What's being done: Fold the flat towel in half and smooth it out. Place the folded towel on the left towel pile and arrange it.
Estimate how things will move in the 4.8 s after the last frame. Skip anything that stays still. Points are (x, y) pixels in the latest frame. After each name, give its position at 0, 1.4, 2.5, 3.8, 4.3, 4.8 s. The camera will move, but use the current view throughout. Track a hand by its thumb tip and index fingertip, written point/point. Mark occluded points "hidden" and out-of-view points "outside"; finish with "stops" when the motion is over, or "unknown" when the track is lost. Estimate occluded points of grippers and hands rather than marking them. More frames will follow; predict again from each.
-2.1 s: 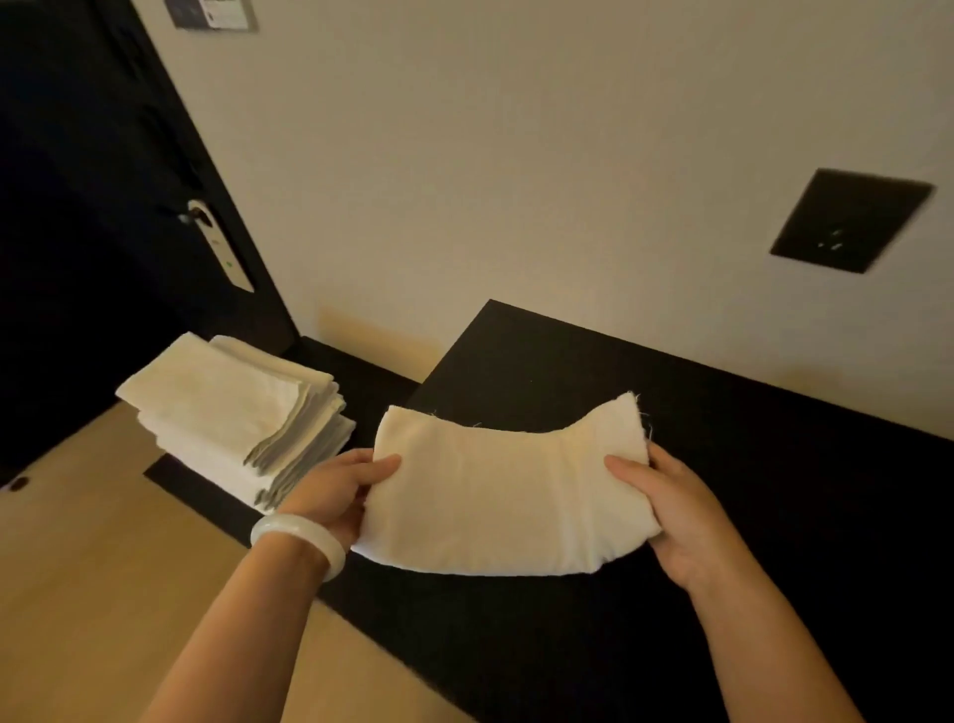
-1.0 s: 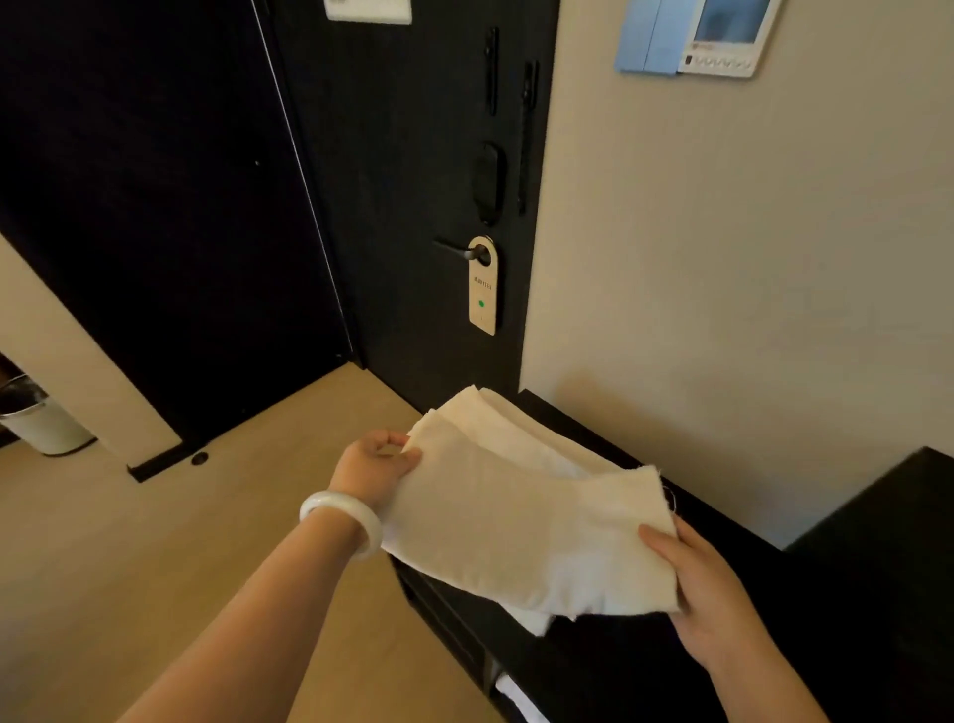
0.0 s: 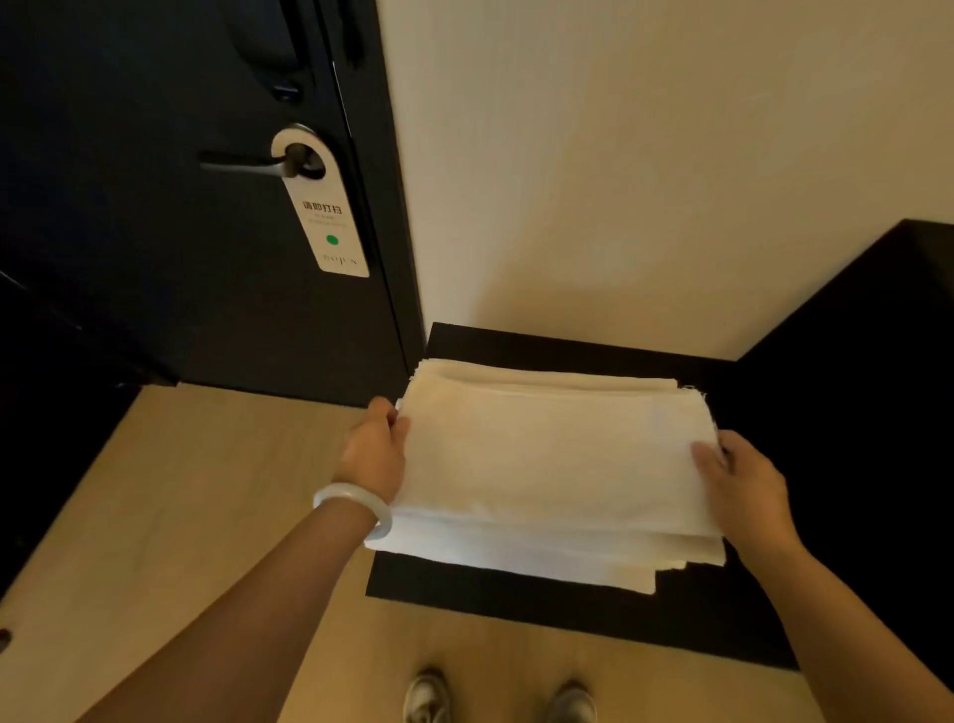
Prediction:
folded white towel: (552, 455) (551, 475) (471, 503) (507, 480) (548, 484) (559, 472)
pile of white towels: (544, 549) (544, 549) (468, 567) (475, 554) (560, 558) (467, 526)
left hand: (402, 414)/(400, 423) (441, 467)/(433, 416) (386, 534)/(373, 508) (381, 445)/(387, 471) (420, 460)/(416, 455) (432, 419)/(433, 407)
right hand: (699, 441)/(712, 429) (554, 474)/(566, 420) (387, 516)/(394, 469) (434, 473)/(423, 469) (457, 540)/(433, 523) (539, 490)/(530, 470)

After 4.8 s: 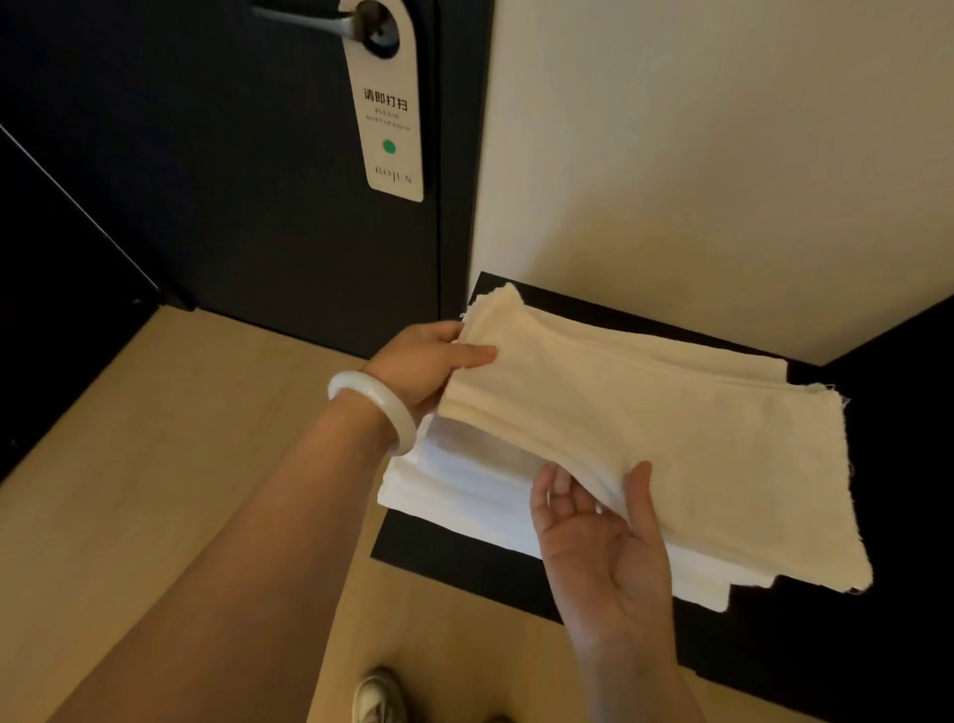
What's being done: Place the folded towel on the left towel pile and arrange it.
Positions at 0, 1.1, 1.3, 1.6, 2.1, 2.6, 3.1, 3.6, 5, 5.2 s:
folded white towel: (656, 440) (661, 441) (651, 439) (649, 434) (649, 439) (634, 442) (584, 423) (584, 424) (614, 424) (613, 426)
pile of white towels: (514, 492) (591, 535) (592, 540) (608, 546) (608, 546) (520, 527) (493, 510) (491, 498) (612, 534) (614, 537)
left hand: (498, 350)/(496, 339) (573, 421)/(552, 352) (571, 428)/(557, 355) (570, 427)/(572, 362) (574, 428)/(559, 347) (379, 435)/(390, 407) (394, 474)/(401, 435) (395, 414)/(404, 410) (460, 384)/(450, 380) (456, 373)/(452, 376)
right hand: (629, 458)/(608, 436) (715, 507)/(705, 475) (785, 518)/(754, 488) (794, 509)/(799, 492) (743, 456)/(795, 398) (445, 417)/(465, 353) (439, 477)/(467, 361) (446, 450)/(473, 372) (544, 447)/(550, 446) (546, 448)/(551, 444)

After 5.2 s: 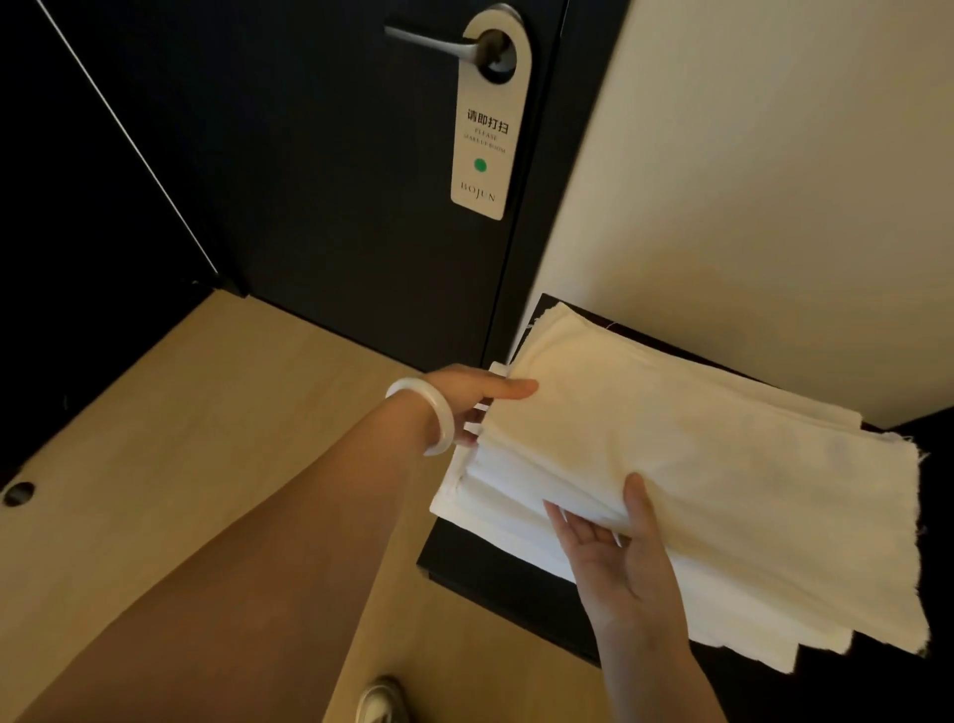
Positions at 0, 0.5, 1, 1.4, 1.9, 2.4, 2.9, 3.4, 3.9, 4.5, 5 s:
folded white towel: (698, 465) (690, 461) (680, 473) (649, 470) (646, 465) (656, 459) (701, 461) (705, 474) (710, 467) (738, 477) (732, 470)
pile of white towels: (686, 578) (681, 580) (591, 563) (588, 557) (599, 563) (600, 552) (638, 551) (622, 562) (657, 578) (697, 596) (682, 576)
left hand: (541, 392)/(526, 393) (488, 350)/(502, 387) (414, 454)/(456, 449) (449, 515)/(448, 478) (455, 521)/(455, 498) (436, 455)/(438, 451) (492, 441)/(496, 442) (470, 406)/(500, 402) (500, 414)/(517, 404) (611, 512)/(637, 432) (577, 518)/(566, 500)
right hand: (628, 478)/(623, 475) (584, 482)/(555, 497) (512, 397)/(524, 346) (499, 431)/(508, 373) (496, 431)/(505, 371) (522, 418)/(515, 367) (566, 416)/(560, 365) (559, 426)/(563, 367) (673, 438)/(680, 389) (855, 621)/(872, 554) (854, 647)/(843, 614)

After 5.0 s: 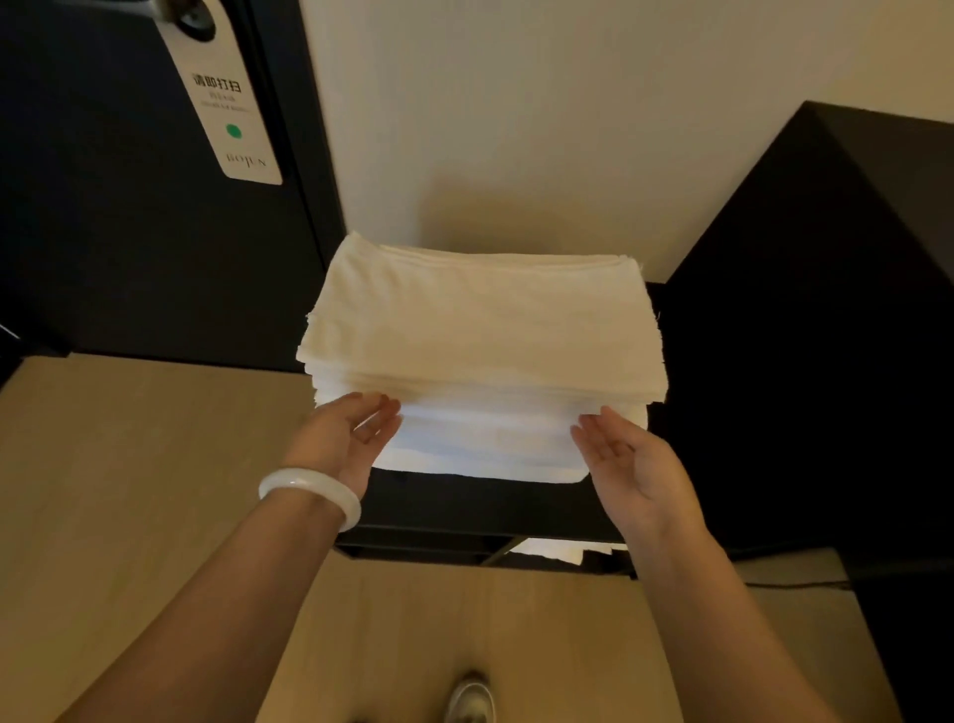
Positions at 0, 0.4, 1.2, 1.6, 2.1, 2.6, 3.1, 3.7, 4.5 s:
folded white towel: (489, 321) (488, 324) (493, 334) (493, 330) (497, 331) (495, 328) (492, 326) (493, 323) (488, 351)
pile of white towels: (489, 425) (482, 427) (482, 433) (475, 431) (470, 429) (469, 431) (469, 424) (470, 415) (464, 440)
left hand: (379, 405)/(374, 397) (366, 337)/(380, 369) (387, 359)/(372, 401) (360, 351)/(358, 376) (355, 361)/(352, 382) (352, 349)/(350, 387) (349, 346)/(354, 374) (371, 344)/(370, 352) (347, 371)/(345, 404)
right hand: (599, 417)/(604, 404) (612, 367)/(610, 387) (586, 383)/(575, 425) (586, 377)/(565, 413) (571, 381)/(559, 402) (567, 380)/(555, 403) (570, 378)/(558, 402) (555, 375)/(560, 382) (554, 408)/(550, 424)

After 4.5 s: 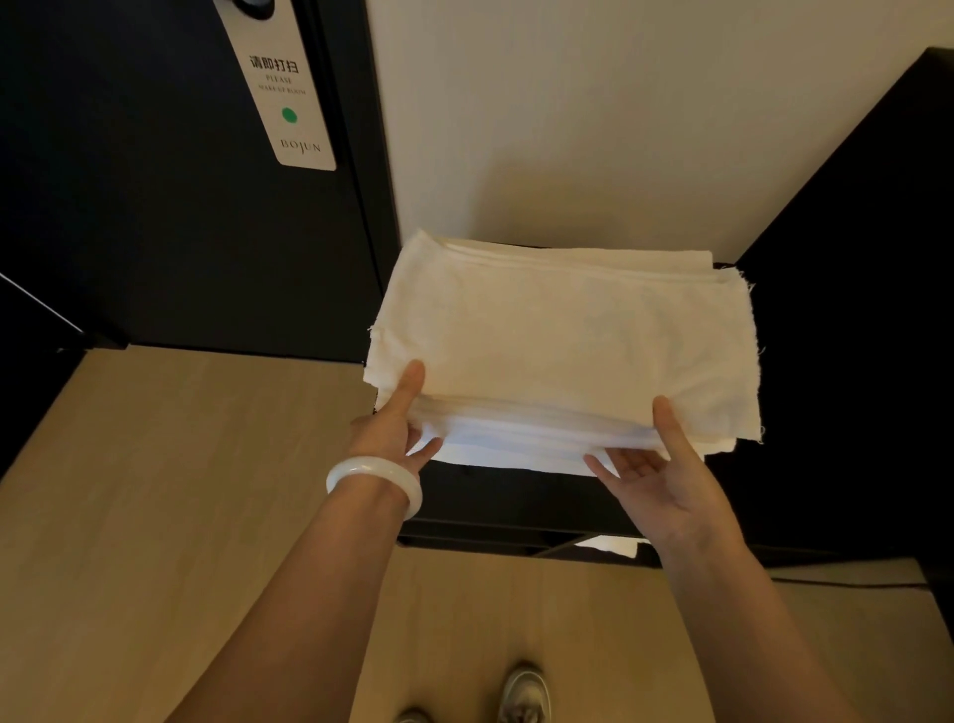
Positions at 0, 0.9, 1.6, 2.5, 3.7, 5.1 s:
folded white towel: (566, 340) (572, 341) (572, 333) (568, 335) (572, 333) (585, 327)
pile of white towels: (544, 435) (485, 436) (535, 434) (550, 434) (554, 433) (538, 431)
left hand: (427, 364)/(418, 397) (407, 425)/(387, 380) (431, 396)/(391, 333) (374, 377)/(398, 374) (339, 338)/(348, 335) (404, 294)/(390, 263)
right hand: (648, 402)/(633, 418) (547, 409)/(524, 424) (619, 383)/(602, 407) (638, 490)/(678, 429) (661, 471)/(674, 452) (442, 311)/(436, 267)

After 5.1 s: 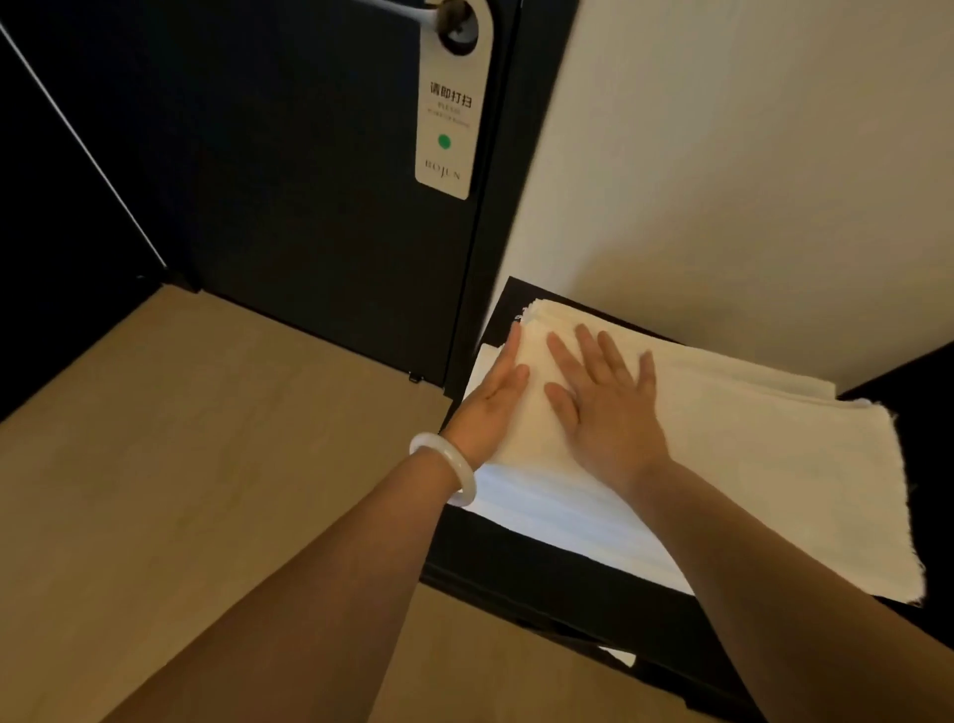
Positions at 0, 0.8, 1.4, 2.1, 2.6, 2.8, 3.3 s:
folded white towel: (693, 440) (688, 438) (674, 429) (675, 430) (697, 434) stops
pile of white towels: (604, 525) (607, 526) (607, 526) (624, 524) (643, 534) (672, 558) (672, 558)
left hand: (527, 356)/(517, 319) (560, 340)/(561, 304) (593, 380)/(588, 332) (536, 487)/(532, 465) (539, 469)/(530, 460) (559, 477)/(572, 447) (555, 454)/(536, 393)
right hand: (554, 381)/(556, 332) (557, 381)/(559, 336) (850, 443)/(900, 405) (776, 613)/(758, 585) (803, 601)/(754, 573) (806, 600)/(798, 547) (834, 521)/(884, 494)

